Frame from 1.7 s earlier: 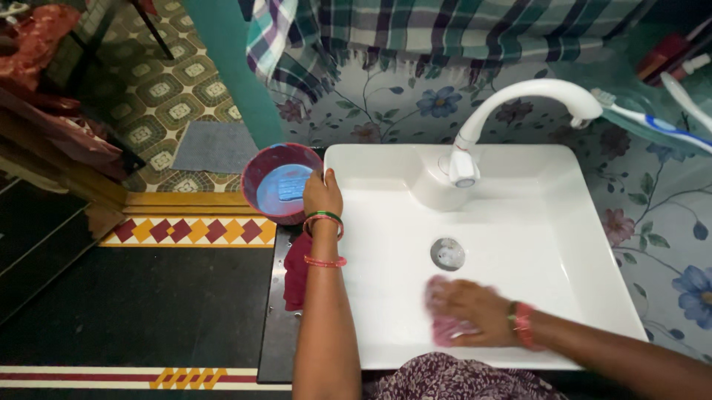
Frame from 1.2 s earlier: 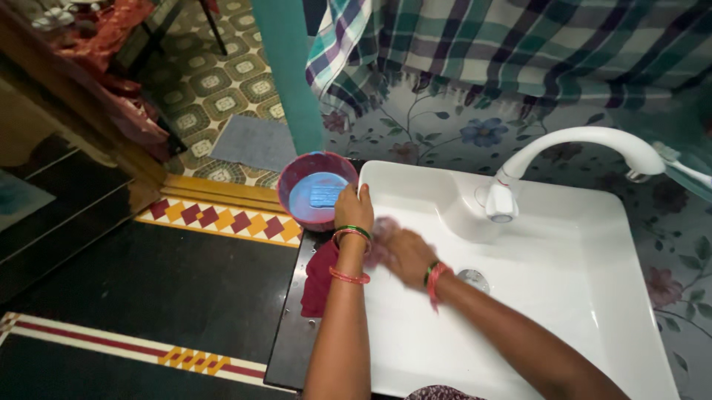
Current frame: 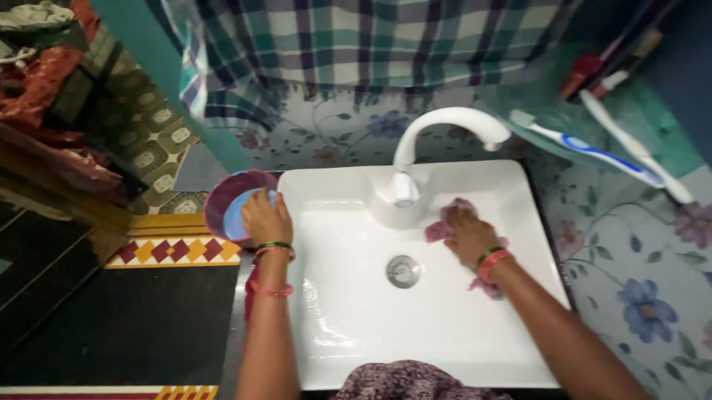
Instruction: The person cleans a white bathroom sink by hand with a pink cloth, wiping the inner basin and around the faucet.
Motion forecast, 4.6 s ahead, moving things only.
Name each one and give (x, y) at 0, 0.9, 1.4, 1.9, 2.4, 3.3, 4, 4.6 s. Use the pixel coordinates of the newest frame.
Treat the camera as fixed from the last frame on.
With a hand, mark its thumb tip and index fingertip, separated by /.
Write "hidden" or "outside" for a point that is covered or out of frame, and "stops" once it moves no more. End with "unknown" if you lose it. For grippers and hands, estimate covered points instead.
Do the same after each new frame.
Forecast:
pink cloth: (458, 231) (442, 271) (377, 260) (328, 228) (315, 288) (324, 236) (404, 295) (485, 260)
left hand: (280, 196)/(266, 190) (470, 307)/(470, 282) (390, 291)/(408, 273) (359, 232)/(340, 204) (351, 311)/(337, 271) (358, 256)/(339, 234) (418, 349)/(417, 302) (497, 304)/(505, 279)
right hand: (449, 242)/(448, 214) (458, 219)/(449, 212) (449, 224)/(443, 218) (443, 233)/(438, 227) (440, 238)/(435, 230) (442, 238)/(435, 231) (453, 221)/(445, 214) (477, 193)/(467, 192)

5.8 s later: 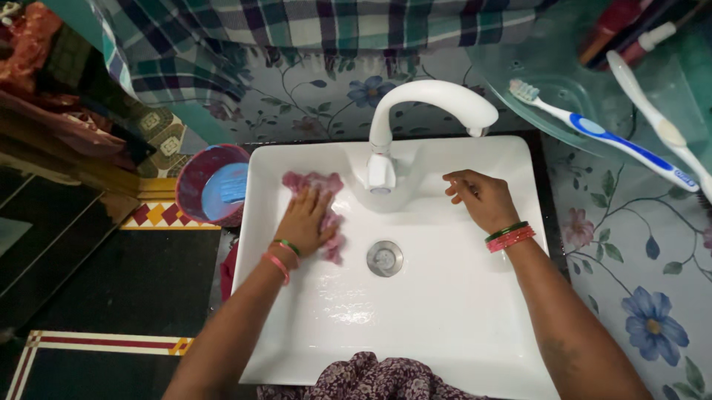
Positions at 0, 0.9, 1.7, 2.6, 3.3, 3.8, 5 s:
pink cloth: (318, 206) (417, 312) (473, 229) (393, 229) (290, 226) (334, 288) (437, 195)
left hand: (336, 224)/(328, 193) (412, 362)/(434, 337) (495, 275)/(495, 235) (392, 256)/(399, 222) (309, 252)/(294, 217) (345, 332)/(348, 286) (467, 226)/(458, 192)
right hand: (456, 181)/(448, 180) (447, 187)/(440, 182) (488, 160)/(475, 159) (470, 173)/(461, 170) (460, 176)/(451, 173) (457, 177)/(450, 176) (468, 172)/(459, 169)

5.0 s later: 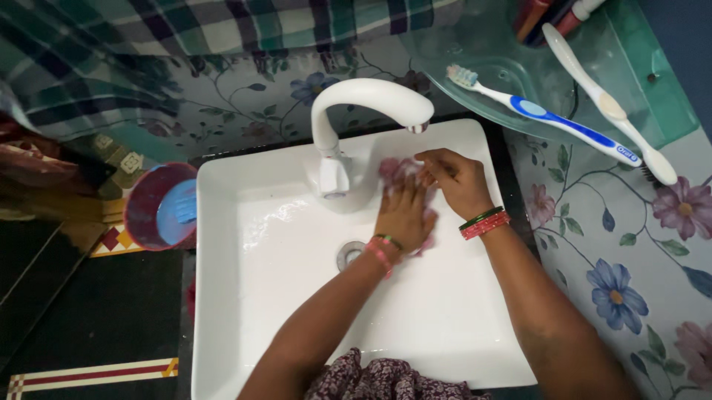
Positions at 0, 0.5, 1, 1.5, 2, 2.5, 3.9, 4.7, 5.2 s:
pink cloth: (403, 187) (308, 217) (272, 278) (417, 305) (435, 222) (378, 242) (302, 321) (456, 253) (415, 177)
left hand: (435, 214)/(424, 181) (331, 232)/(318, 201) (308, 306)/(284, 263) (413, 355)/(438, 331) (451, 242)/(459, 212) (398, 273)/(393, 235) (311, 355)/(322, 322) (449, 312)/(480, 279) (440, 201)/(438, 177)

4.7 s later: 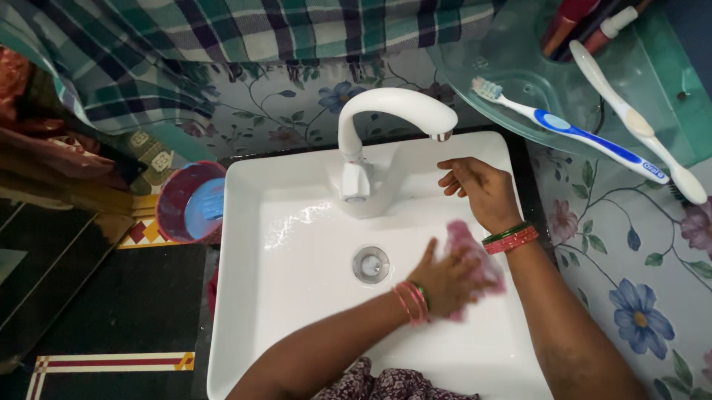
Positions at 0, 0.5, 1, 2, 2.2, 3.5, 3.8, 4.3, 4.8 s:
pink cloth: (472, 262) (434, 185) (369, 237) (267, 277) (311, 345) (458, 238) (420, 230) (372, 256) (326, 220)
left hand: (463, 321)/(496, 289) (458, 210)/(456, 186) (388, 254)/(380, 224) (303, 293)/(295, 288) (305, 336)/(294, 345) (477, 222)/(467, 191) (435, 238)/(415, 195) (391, 265)/(370, 226) (345, 224)/(320, 187)
right hand: (457, 165)/(443, 169) (458, 165)/(444, 169) (449, 168)/(438, 175) (443, 170)/(434, 177) stops

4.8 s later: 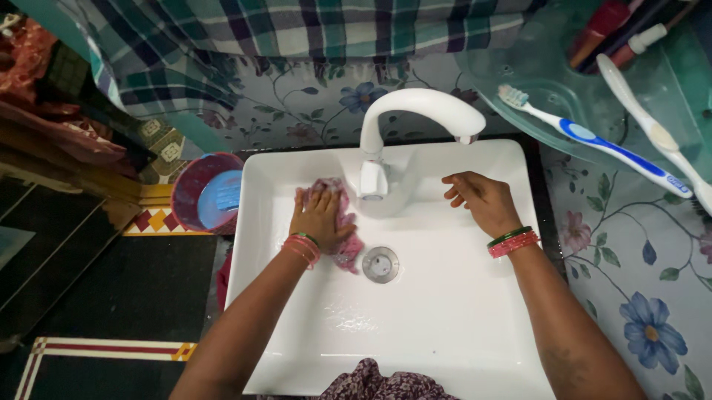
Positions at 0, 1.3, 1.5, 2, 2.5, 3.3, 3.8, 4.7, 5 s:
pink cloth: (336, 219) (468, 367) (481, 337) (487, 294) (436, 211) (459, 320) (303, 285) (430, 268) (473, 266)
left hand: (355, 224)/(332, 187) (457, 385)/(464, 372) (491, 370)/(479, 332) (490, 299)/(492, 249) (489, 237)/(484, 199) (468, 371)/(466, 288) (323, 311)/(294, 249) (457, 284)/(425, 236) (507, 256)/(481, 211)
right hand: (456, 179)/(446, 184) (453, 185)/(446, 188) (455, 184)/(447, 187) (458, 182)/(449, 184) (458, 185)/(451, 186) (458, 186)/(451, 188) (449, 188)/(442, 191) stops

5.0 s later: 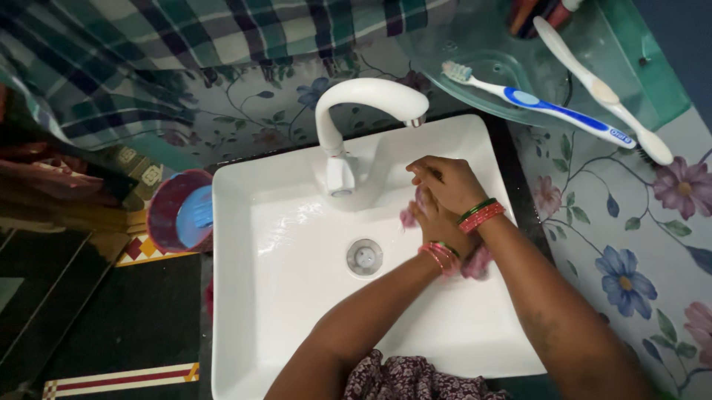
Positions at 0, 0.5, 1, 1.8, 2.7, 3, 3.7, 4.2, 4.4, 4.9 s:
pink cloth: (456, 242) (417, 240) (292, 238) (408, 255) (455, 295) (342, 286) (359, 252) (446, 236) (438, 215) (399, 272)
left hand: (487, 227)/(456, 187) (430, 242)/(422, 200) (313, 226)/(278, 204) (439, 253)/(409, 219) (477, 319)/(464, 263) (364, 283)/(338, 247) (385, 245)/(349, 215) (480, 235)/(457, 195) (473, 211)/(456, 172) (422, 284)/(408, 238)

